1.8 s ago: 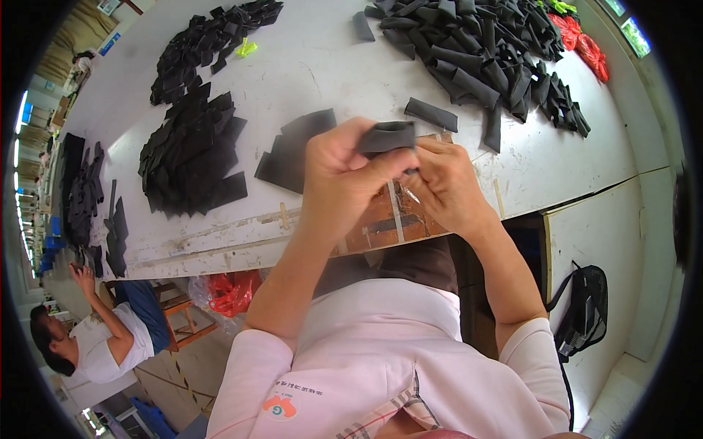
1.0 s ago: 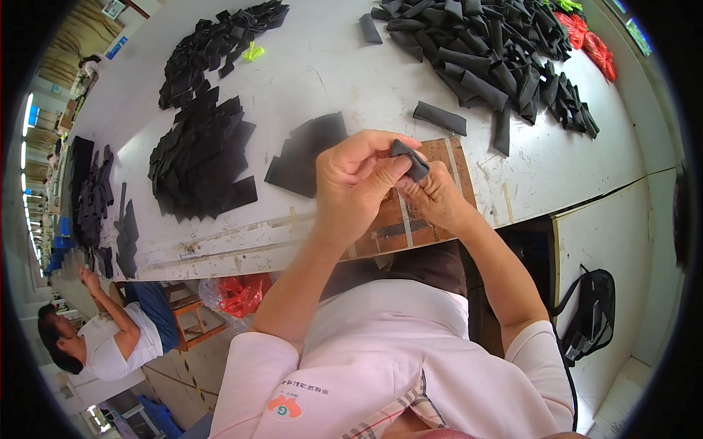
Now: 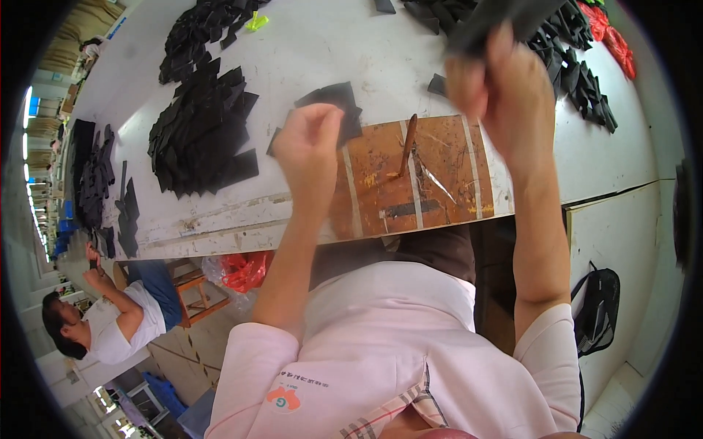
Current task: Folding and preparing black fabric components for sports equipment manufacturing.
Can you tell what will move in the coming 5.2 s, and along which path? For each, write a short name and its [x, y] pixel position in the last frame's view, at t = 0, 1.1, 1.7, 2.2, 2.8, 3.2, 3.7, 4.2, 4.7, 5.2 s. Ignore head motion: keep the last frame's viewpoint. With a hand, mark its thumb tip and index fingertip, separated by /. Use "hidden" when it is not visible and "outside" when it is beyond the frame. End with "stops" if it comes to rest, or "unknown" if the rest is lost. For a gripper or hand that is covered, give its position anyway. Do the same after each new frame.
black fabric sleeve: hidden hidden [341, 171] [339, 167] [393, 206] [398, 202] [401, 214] [392, 199] [394, 186] [401, 249]
left hand: [340, 117]/[339, 111] [331, 146]/[329, 139] [326, 187]/[318, 168] [301, 193]/[296, 176] [359, 222]/[359, 205] [358, 215]/[363, 212] [373, 214]/[380, 210] [382, 216]/[382, 212] [395, 219]/[390, 203] [378, 265]/[410, 219]
right hand: [467, 73]/[456, 98] [387, 206]/[385, 229] [371, 209]/[375, 230] [383, 192]/[371, 186] [384, 229]/[383, 230] [403, 217]/[412, 217] [418, 227]/[419, 219] [395, 223]/[400, 211] [405, 223]/[401, 219] [417, 219]/[411, 220]

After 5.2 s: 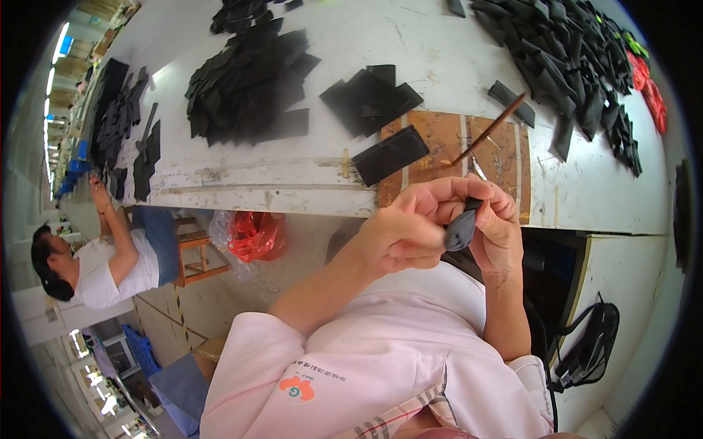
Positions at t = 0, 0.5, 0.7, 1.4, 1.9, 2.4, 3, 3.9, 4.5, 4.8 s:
black fabric sleeve: [461, 227] [493, 155] [520, 130] [476, 137] [477, 131] [474, 122] [499, 125] hidden hidden hidden
black fabric sleeve: [390, 155] [390, 155] [390, 155] [390, 155] [390, 155] hidden hidden [392, 150] [438, 203] [452, 223]
left hand: [441, 237]/[477, 197] [483, 148]/[480, 141] [515, 87]/[528, 86] [460, 126]/[463, 114] [472, 119]/[469, 93] [469, 123]/[476, 115] [502, 108]/[506, 102] [373, 164]/[363, 149] [424, 174]/[429, 176] [442, 197]/[445, 193]
right hand: [480, 202]/[469, 204] [508, 144]/[506, 155] [553, 84]/[534, 108] [486, 122]/[483, 145] [486, 119]/[479, 145] [469, 150]/[476, 143] [478, 150]/[481, 144] [512, 125]/[498, 142] [453, 209]/[463, 204] [460, 209]/[468, 204]

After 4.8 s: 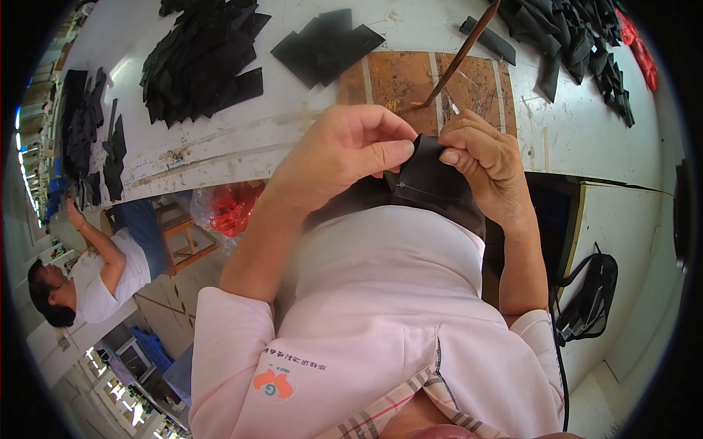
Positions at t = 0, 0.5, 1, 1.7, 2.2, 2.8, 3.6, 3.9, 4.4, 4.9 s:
black fabric sleeve: [428, 171] [428, 115] [407, 131] [426, 128] [483, 85] [453, 42] [444, 63] [475, 49] [484, 47] [487, 62]
left hand: [412, 142]/[417, 137] [414, 152]/[405, 144] [395, 148]/[398, 115] [430, 146]/[423, 100] [463, 86]/[457, 50] [423, 42]/[443, 21] [427, 70]/[448, 46] [455, 49]/[457, 37] [499, 64]/[497, 31] [488, 49]/[499, 29]
right hand: [436, 154]/[446, 148] [407, 172]/[428, 141] [418, 139]/[418, 143] [457, 119]/[449, 131] [501, 64]/[498, 91] [472, 32]/[466, 65] [458, 50]/[449, 81] [479, 49]/[481, 61] [451, 86]/[462, 76] [462, 77]/[465, 67]

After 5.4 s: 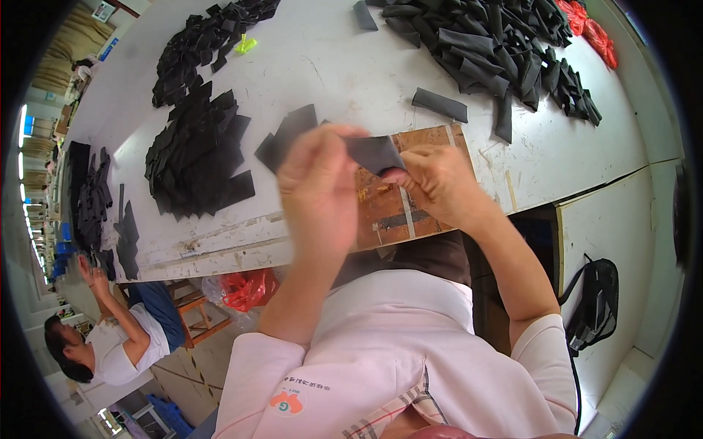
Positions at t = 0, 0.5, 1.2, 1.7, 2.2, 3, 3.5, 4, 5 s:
black fabric sleeve: [375, 154] [490, 31] hidden hidden hidden hidden hidden hidden hidden
black fabric sleeve: hidden hidden [316, 156] [320, 166] [308, 155] [379, 216] [369, 232] [349, 197] [373, 263]
left hand: [327, 143]/[340, 131] [352, 164]/[348, 160] [308, 191]/[314, 179] [308, 152]/[299, 154] [301, 147]/[292, 155] [346, 235]/[350, 230] [355, 228]/[358, 223] [364, 228]/[358, 225] [361, 285]/[367, 227]
right hand: [388, 187]/[406, 178] [458, 86]/[434, 94] [369, 223]/[378, 224] [373, 228]/[380, 232] [365, 235]/[372, 241] [373, 224]/[381, 222] [393, 238]/[389, 224] [380, 228]/[376, 220] [392, 246]/[393, 244]

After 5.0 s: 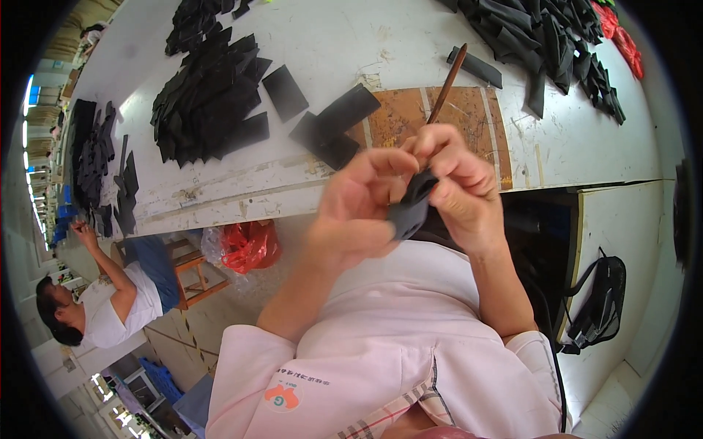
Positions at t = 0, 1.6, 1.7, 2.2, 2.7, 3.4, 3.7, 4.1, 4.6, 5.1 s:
black fabric sleeve: [412, 205] [459, 92] [450, 100] [420, 79] [473, 66] [460, 93] [422, 89] [490, 35] hidden hidden
black fabric sleeve: [286, 93] [286, 93] [286, 93] [286, 93] [286, 93] [286, 93] [286, 93] [286, 93] [343, 76] [398, 137]
left hand: [395, 232]/[408, 163] [442, 85]/[437, 59] [435, 85]/[441, 70] [394, 72]/[405, 61] [474, 87]/[474, 69] [456, 75]/[465, 61] [383, 64]/[398, 54] [318, 74]/[314, 70] [335, 90]/[332, 90] [349, 178]/[361, 158]
right hand: [437, 185]/[434, 187] [456, 78]/[445, 93] [463, 93]/[453, 78] [429, 123]/[450, 113] [436, 125]/[454, 110] [432, 119]/[444, 108] [422, 128]/[438, 128] [470, 78]/[468, 100] [397, 159]/[400, 160] [397, 144]/[382, 156]

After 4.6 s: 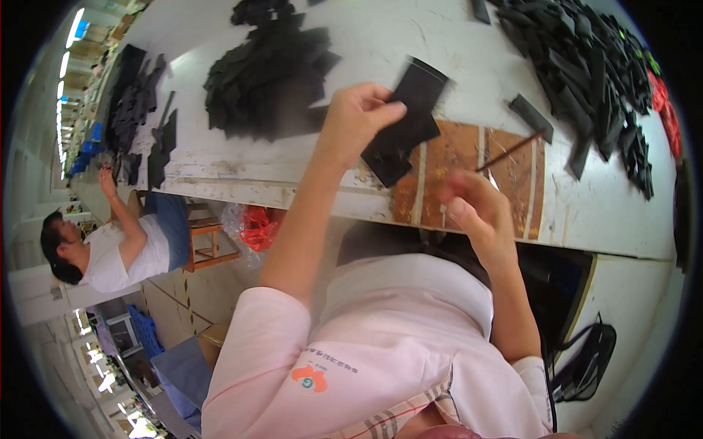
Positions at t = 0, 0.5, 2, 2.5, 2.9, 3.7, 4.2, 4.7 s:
black fabric sleeve: [415, 97] [458, 176] [412, 180] [435, 172] [459, 224] [510, 144] [503, 124] [498, 139]
left hand: [405, 108]/[402, 108] [406, 202]/[418, 184] [402, 189]/[400, 181] [415, 195]/[414, 175] [452, 240]/[469, 210] [478, 124]/[486, 127] [476, 116]/[500, 95] [495, 133]/[491, 103]
right hand: [451, 194]/[451, 193] [455, 181]/[438, 187] [433, 199]/[435, 193] [437, 201]/[440, 214] [478, 210]/[477, 217] [520, 133]/[510, 156] [512, 116]/[504, 146] [507, 127]/[498, 141]

